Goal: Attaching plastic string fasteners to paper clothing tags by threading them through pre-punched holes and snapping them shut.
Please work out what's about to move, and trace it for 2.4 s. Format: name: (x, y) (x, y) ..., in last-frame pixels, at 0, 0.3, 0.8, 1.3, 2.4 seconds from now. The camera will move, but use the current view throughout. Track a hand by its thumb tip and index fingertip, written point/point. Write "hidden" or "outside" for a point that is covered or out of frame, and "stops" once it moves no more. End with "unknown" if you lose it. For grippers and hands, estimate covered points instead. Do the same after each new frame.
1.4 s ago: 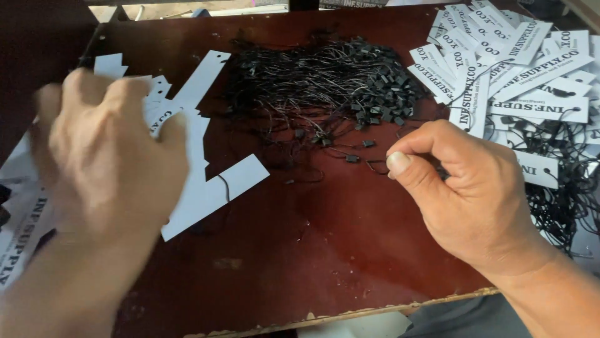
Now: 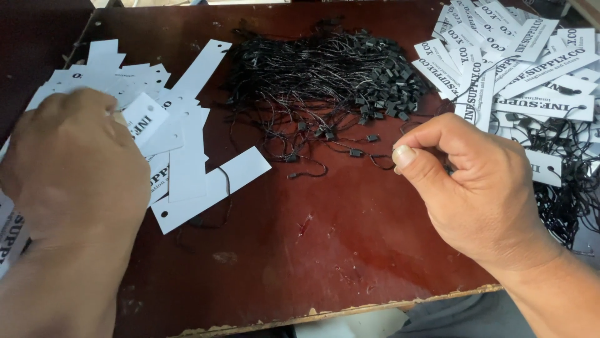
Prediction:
white printed paper clothing tag: (141, 122) (155, 102) (228, 112) (352, 140) (390, 149)
left hand: (107, 125)/(110, 111) (121, 110)/(124, 104) (213, 132)/(216, 67) (342, 171)/(358, 125) (401, 157)/(412, 135)

